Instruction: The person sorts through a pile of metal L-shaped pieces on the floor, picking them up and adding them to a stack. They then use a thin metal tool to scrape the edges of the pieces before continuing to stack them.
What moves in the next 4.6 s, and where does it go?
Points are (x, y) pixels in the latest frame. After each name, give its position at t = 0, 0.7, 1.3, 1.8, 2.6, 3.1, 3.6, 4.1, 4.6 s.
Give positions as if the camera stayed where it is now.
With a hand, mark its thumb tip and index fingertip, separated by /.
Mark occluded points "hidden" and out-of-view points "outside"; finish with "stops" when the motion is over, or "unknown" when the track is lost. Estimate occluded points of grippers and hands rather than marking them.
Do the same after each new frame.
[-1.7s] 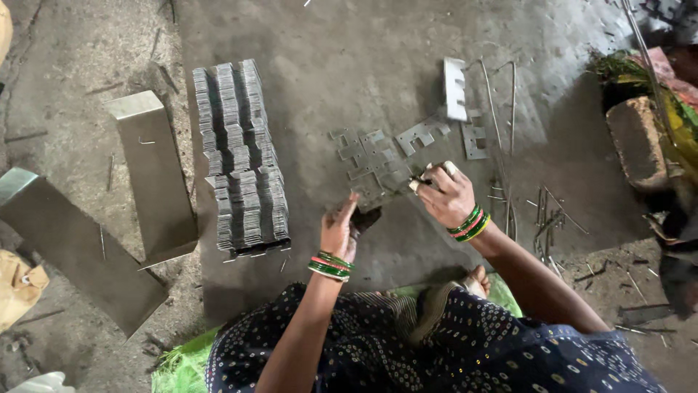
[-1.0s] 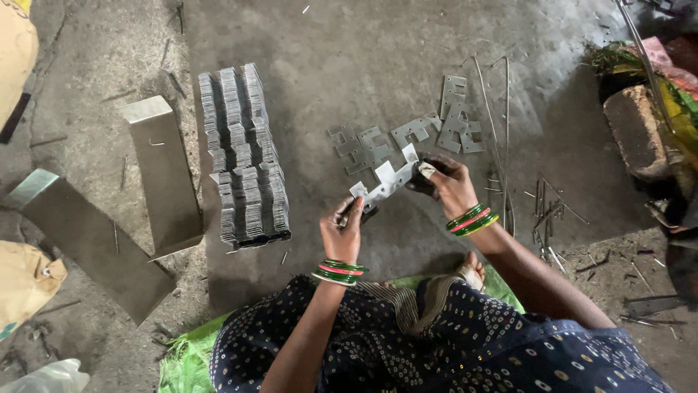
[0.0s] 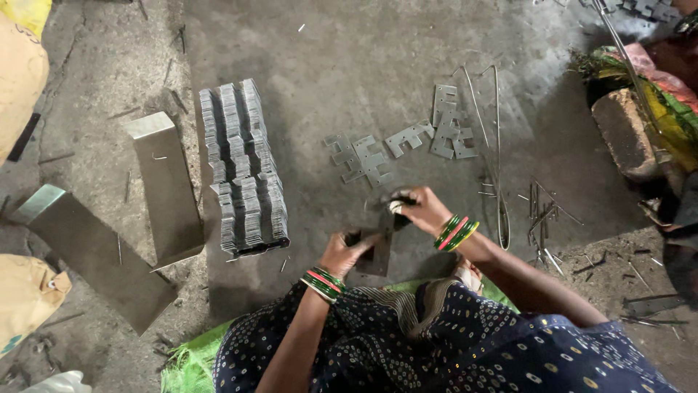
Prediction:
bunch of E-shaped metal plates: (377, 240) (358, 234) (349, 241) (344, 234) (347, 244) (355, 242) stops
E-shaped metal plate: hidden (445, 155) (445, 155) (416, 195) (391, 217) (404, 212) (368, 234) (309, 252) (278, 250)
long bent metal wire: (493, 155) (510, 156) (514, 169) stops
left hand: (375, 240)/(377, 237) (364, 233)/(361, 230) (357, 237)/(351, 235) (341, 234)/(346, 237) (330, 233)/(323, 212) (346, 235)/(340, 239) (336, 226)/(335, 236) (328, 229)/(327, 237) (331, 227)/(329, 234)
right hand: (398, 208)/(392, 201) (506, 207)/(512, 189) (451, 194)/(468, 181) (436, 219)/(445, 213) (439, 242)/(444, 233) (435, 248)/(442, 242) (417, 262)/(424, 257) (393, 273)/(402, 267) (392, 265)/(399, 260)

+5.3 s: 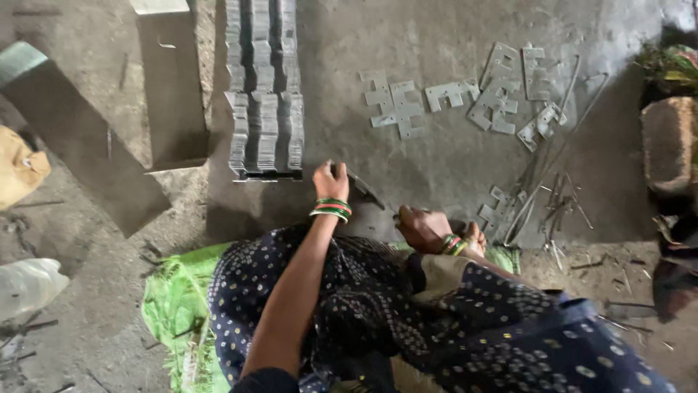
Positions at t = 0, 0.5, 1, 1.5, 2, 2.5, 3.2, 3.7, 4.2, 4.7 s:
E-shaped metal plate: (394, 175) (399, 170) (404, 174) (403, 185) (386, 196) (392, 180) (390, 198) (390, 192) (395, 191) (402, 191)
right hand: (389, 220)/(396, 212) (409, 207)/(412, 197) (411, 204)/(415, 194) (410, 211)/(414, 196) (403, 213)/(408, 209) (411, 214)/(408, 206) (404, 211)/(400, 195) (404, 215)/(408, 209) (413, 218)/(419, 210) (420, 209)/(428, 206)

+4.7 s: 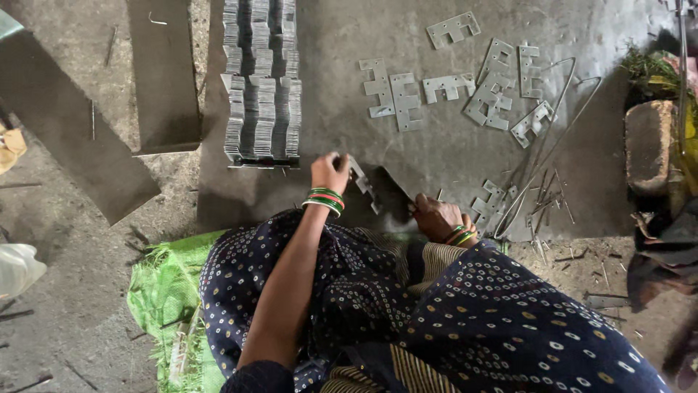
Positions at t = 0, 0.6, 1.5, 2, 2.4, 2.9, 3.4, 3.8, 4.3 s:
bunch of E-shaped metal plates: (361, 181) (363, 160) (371, 166) stops
E-shaped metal plate: (395, 188) (414, 131) (410, 154) (387, 184) (382, 179) (402, 173) (402, 157) (406, 158) (406, 185)
left hand: (349, 153)/(341, 162) (353, 158)/(343, 169) (364, 165)/(356, 176) (359, 162)/(351, 169) (357, 161)/(349, 170) (355, 158)/(347, 167) (353, 155)/(345, 164) stops
right hand: (412, 206)/(420, 204) (413, 187)/(417, 177) (402, 194)/(406, 178) (403, 203)/(406, 193) (394, 201)/(401, 197) (400, 199)/(406, 192) (411, 198)/(419, 190) (416, 197)/(423, 190) (416, 205)/(420, 186)

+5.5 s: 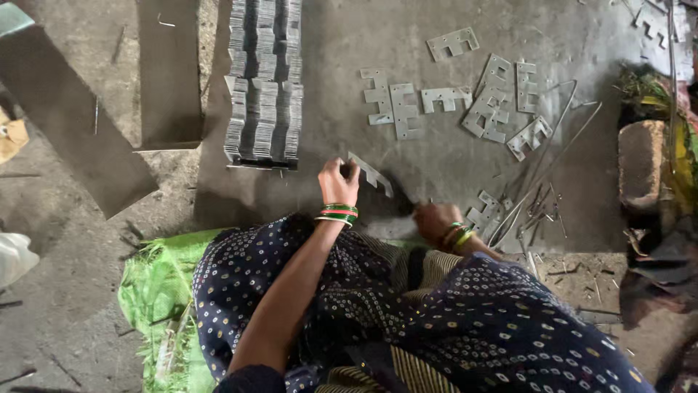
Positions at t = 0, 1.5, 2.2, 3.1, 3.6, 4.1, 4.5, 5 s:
bunch of E-shaped metal plates: (370, 175) (370, 177) (367, 177) (363, 173) (363, 172) (384, 157) (392, 160) (373, 189)
E-shaped metal plate: (400, 199) (403, 135) (403, 159) (384, 180) (396, 179) (436, 172) stops
left hand: (354, 160)/(345, 170) (358, 172)/(349, 180) (360, 172)/(355, 167) (360, 169)/(355, 170) (354, 166)/(348, 165) (351, 132)/(349, 136) (361, 133)/(360, 135) (377, 167)/(374, 161)
right hand: (413, 212)/(410, 204) (412, 189)/(424, 187) (403, 205)/(410, 202) (390, 207)/(394, 194) (415, 203)/(420, 207) (436, 201)/(441, 199) (434, 199)/(441, 198) (454, 191)/(456, 187)

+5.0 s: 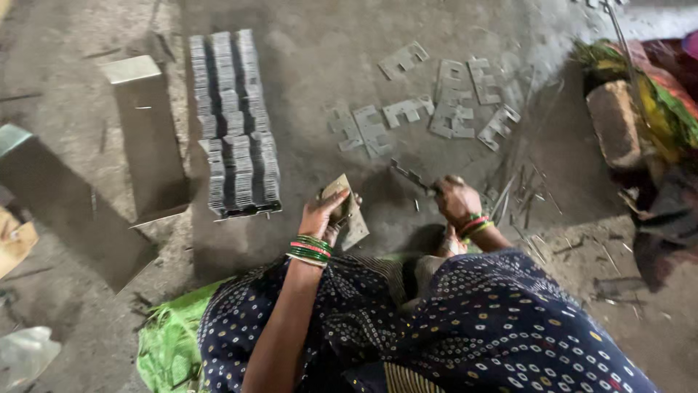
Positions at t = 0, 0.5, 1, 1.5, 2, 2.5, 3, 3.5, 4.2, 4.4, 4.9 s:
bunch of E-shaped metal plates: (346, 212) (363, 218) (364, 218) (355, 221) (343, 219) (344, 209) (335, 198) (346, 191) (348, 198) (350, 203) (351, 203)
E-shaped metal plate: (373, 131) (373, 131) (373, 131) (373, 131) (382, 134) (346, 181) hidden hidden hidden hidden hidden
E-shaped metal plate: (452, 81) (452, 81) (452, 81) (452, 81) (452, 81) (452, 81) (452, 81) (452, 81) (446, 107) (420, 157) hidden
E-shaped metal plate: (453, 117) (453, 117) (453, 117) (453, 117) (453, 117) (453, 117) (453, 117) (453, 117) (453, 117) (427, 164) (417, 187)
E-shaped metal plate: (463, 209) (463, 209) (463, 209) (426, 205) hidden hidden hidden hidden hidden hidden hidden
left hand: (343, 191)/(342, 186) (342, 189)/(361, 199) (366, 207)/(359, 200) (343, 192)/(358, 198) (329, 208)/(333, 206) (312, 192)/(339, 190) (317, 189)/(336, 183) (315, 183)/(343, 175) (321, 187)/(347, 186) (325, 198)/(330, 191) (337, 192)/(344, 190)
right hand: (434, 195)/(436, 190) (436, 165)/(430, 156) (454, 203)/(462, 183) (439, 214)/(444, 198) (381, 157)/(392, 132) (365, 168)/(351, 152) (352, 133)/(354, 114) (471, 138)/(490, 121) (465, 136)/(469, 120) (442, 162)/(435, 146) (406, 124)/(413, 111)

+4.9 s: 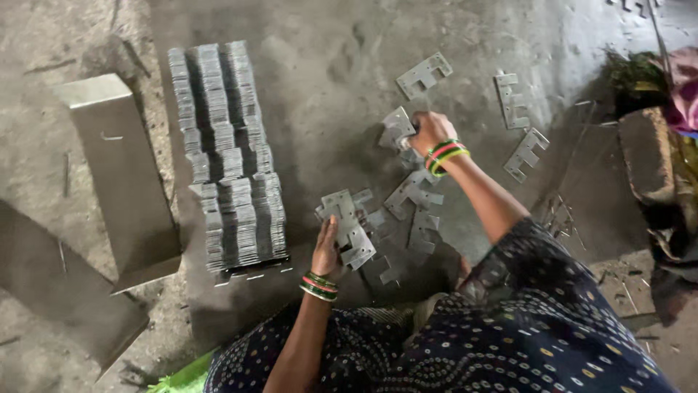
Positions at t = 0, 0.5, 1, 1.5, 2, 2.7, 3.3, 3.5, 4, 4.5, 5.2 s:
bunch of E-shaped metal plates: (347, 227) (350, 226) (354, 230) (348, 226) (344, 227) (334, 245) (336, 249) (334, 242) (347, 239) (341, 238) (328, 250)
E-shaped metal plate: (397, 129) (397, 129) (397, 129) (399, 145) (376, 188) hidden hidden hidden hidden hidden hidden
E-shaped metal plate: (425, 227) (425, 227) (425, 227) (425, 227) (425, 227) (425, 227) (425, 227) (425, 227) (425, 227) (421, 202) (527, 195)
left hand: (332, 218)/(338, 210) (330, 214)/(331, 203) (318, 216)/(350, 211) (304, 218)/(314, 206) (306, 213)/(310, 198) (302, 225)/(320, 216) (295, 234)/(302, 218) (290, 232)/(301, 216) (300, 227)/(313, 216) (335, 234)/(339, 224) (302, 246)/(315, 235)
right hand: (408, 139)/(414, 123) (428, 183)/(405, 170) (402, 187)/(411, 169) (411, 163)/(414, 132) (393, 198)/(390, 186) (376, 202)/(373, 187) (388, 240)/(388, 229) (416, 210)/(418, 207) (401, 210)/(401, 190) (419, 198)/(435, 189) (326, 174)/(336, 144)

